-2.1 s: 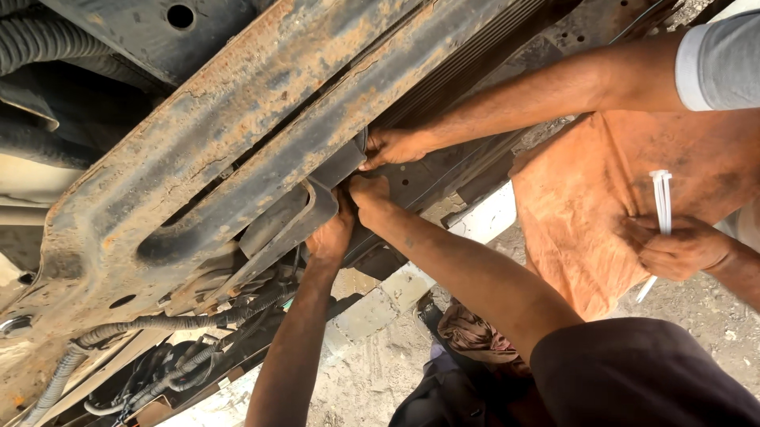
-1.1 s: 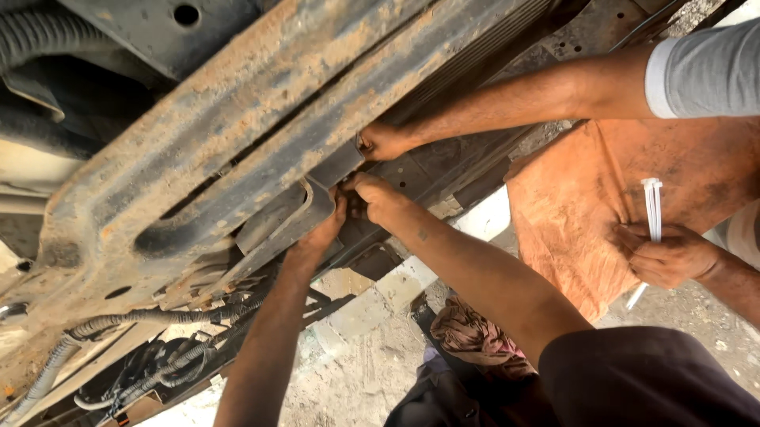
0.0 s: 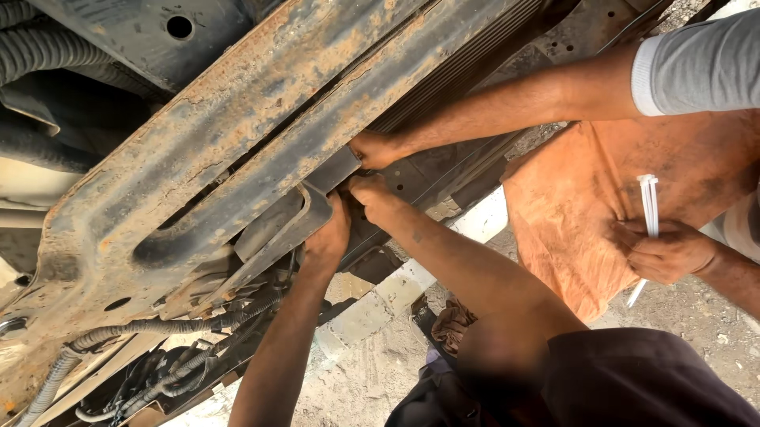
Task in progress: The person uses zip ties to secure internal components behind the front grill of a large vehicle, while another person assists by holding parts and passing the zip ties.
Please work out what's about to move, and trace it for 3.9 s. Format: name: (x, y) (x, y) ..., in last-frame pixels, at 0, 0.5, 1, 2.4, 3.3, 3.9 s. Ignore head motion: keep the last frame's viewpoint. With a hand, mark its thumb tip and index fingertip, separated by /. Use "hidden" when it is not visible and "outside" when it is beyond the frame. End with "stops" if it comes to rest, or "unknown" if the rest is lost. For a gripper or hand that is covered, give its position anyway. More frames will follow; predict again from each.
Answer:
left hand: (342, 203)/(330, 191) (335, 207)/(334, 192) (335, 202)/(325, 193) (344, 199)/(332, 199) (354, 220)/(336, 196) (368, 367)/(343, 343)
right hand: (343, 182)/(340, 185) (342, 173)/(344, 170) (347, 182)/(343, 176) (347, 179)/(344, 183) (368, 186)/(362, 183) (421, 317)/(413, 297)

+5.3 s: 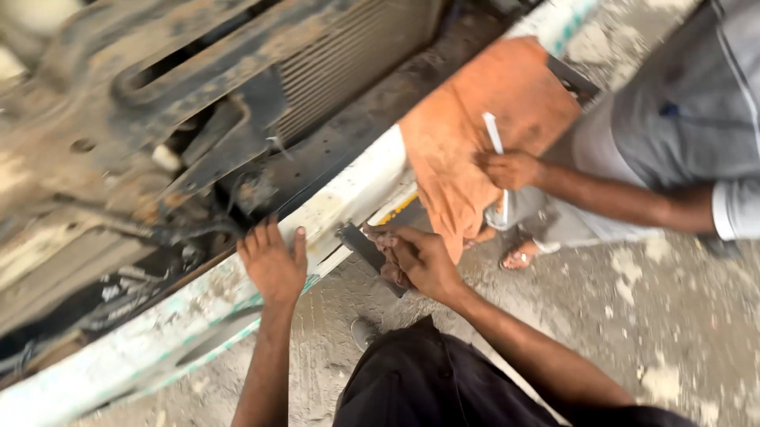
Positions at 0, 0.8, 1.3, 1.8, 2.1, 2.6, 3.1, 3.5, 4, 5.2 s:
dirty pink rag: (389, 255) (360, 282) (403, 255) (378, 215) (357, 111) outside outside outside (268, 6) outside
left hand: (299, 230)/(272, 217) (350, 290)/(357, 269) (417, 273)/(405, 252) (209, 95)/(173, 64) (169, 39)/outside (170, 25)/outside outside/(111, 6) (149, 2)/outside (171, 24)/outside (261, 299)/(214, 294)
right hand: (394, 245)/(377, 238) (377, 316)/(358, 277) (419, 257)/(405, 250) (360, 235)/(370, 225) (303, 109)/(317, 98) outside outside outside outside outside

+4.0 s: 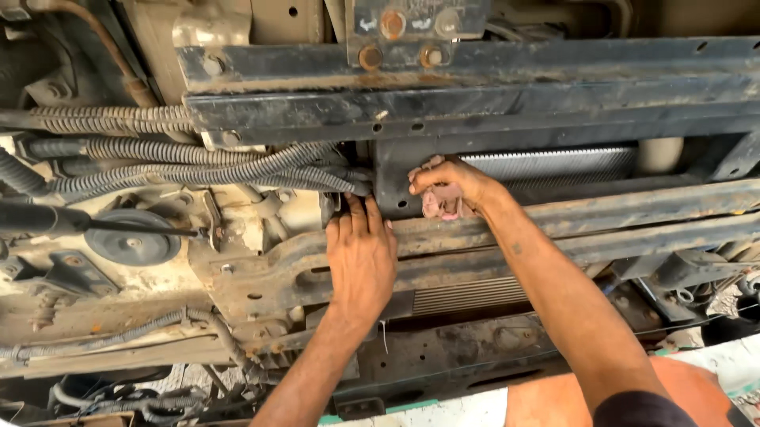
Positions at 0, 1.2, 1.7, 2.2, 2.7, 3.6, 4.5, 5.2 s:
dirty pink rag: (441, 196) (419, 194) (430, 363) outside outside hidden hidden hidden
left hand: (385, 224)/(366, 195) (326, 422)/(296, 394) (325, 425)/(303, 402) (341, 426)/(317, 402) (344, 426)/(324, 391) (333, 421)/(310, 391) outside/(312, 422) outside
right hand: (414, 184)/(418, 185) (406, 191)/(410, 190) (431, 332)/(423, 319) outside outside outside outside (412, 366)/(398, 341)

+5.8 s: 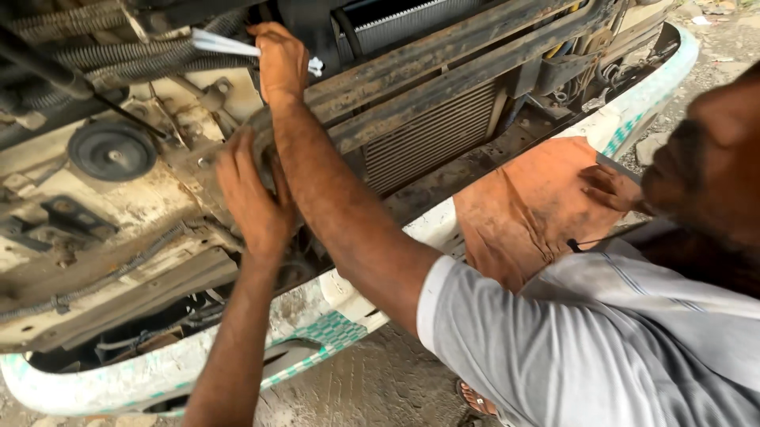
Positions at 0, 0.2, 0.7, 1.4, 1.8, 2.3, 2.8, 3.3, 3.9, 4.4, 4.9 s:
dirty pink rag: hidden hidden hidden hidden (401, 201) (319, 102) hidden hidden hidden hidden hidden
left hand: (273, 157)/(247, 128) (262, 91)/(236, 54) (275, 72)/(278, 43) (281, 47)/(265, 27) (280, 48)/(267, 25) (284, 54)/(281, 36) (280, 63)/(269, 42) (262, 59)/(245, 65) (252, 61)/(247, 67) (274, 51)/(263, 23) (271, 66)/(259, 42)
right hand: (268, 38)/(257, 29) (275, 40)/(263, 30) (308, 66)/(288, 36) (359, 96)/(343, 82) (379, 119)/(385, 117) (324, 89)/(315, 74) (303, 57)/(287, 22) (301, 43)/(275, 18) (293, 39)/(271, 20) (283, 39)/(280, 40) (287, 49)/(283, 46)

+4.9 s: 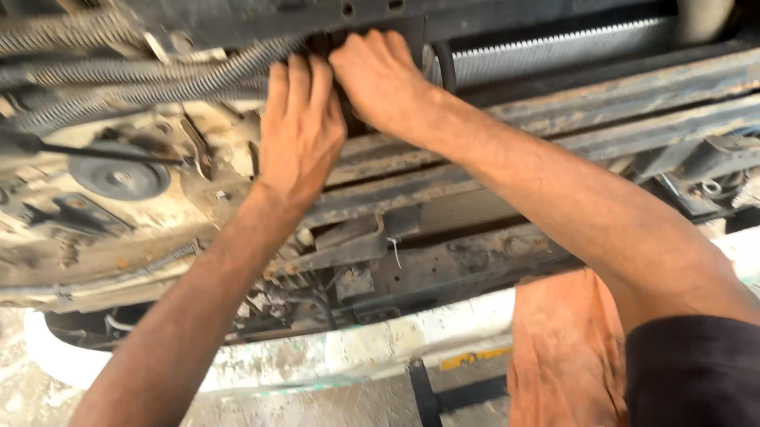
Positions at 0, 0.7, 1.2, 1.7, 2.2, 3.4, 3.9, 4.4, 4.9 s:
left hand: (320, 108)/(312, 75) (313, 101)/(310, 69) (315, 107)/(312, 77) (297, 135)/(304, 103) (288, 101)/(291, 58) (294, 86)/(293, 53) (284, 108)/(294, 78) (313, 137)/(299, 123) (315, 151)/(308, 140)
right hand: (351, 80)/(347, 75) (366, 106)/(353, 85) (367, 110)/(353, 95) (338, 89)/(325, 60) (321, 85)/(317, 59) (331, 82)/(328, 57) (354, 94)/(335, 52) (363, 94)/(354, 82) (355, 99)/(341, 85)

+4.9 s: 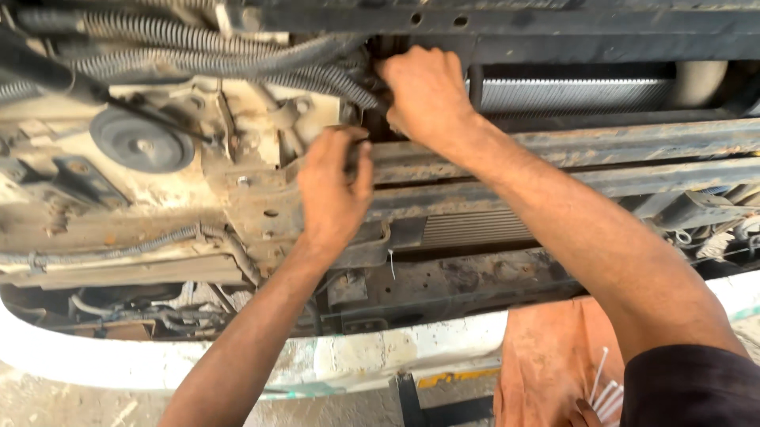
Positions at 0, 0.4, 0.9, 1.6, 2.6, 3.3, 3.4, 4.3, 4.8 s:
dirty pink rag: hidden hidden hidden hidden (461, 175) (438, 228) (437, 225) (431, 224) (423, 238)
left hand: (363, 146)/(358, 134) (339, 206)/(348, 196) (397, 292)/(377, 260) (405, 265)/(389, 245) (405, 231)/(388, 212) (385, 248)/(387, 235) (384, 243)/(385, 225) (382, 200)/(379, 195) (386, 196)/(381, 182)
right hand: (402, 99)/(389, 82) (393, 101)/(380, 65) (412, 103)/(393, 79) (415, 100)/(388, 64) (483, 150)/(492, 146) (453, 199)/(452, 200) (452, 194)/(452, 193) (429, 201)/(408, 200) (433, 208)/(400, 217)

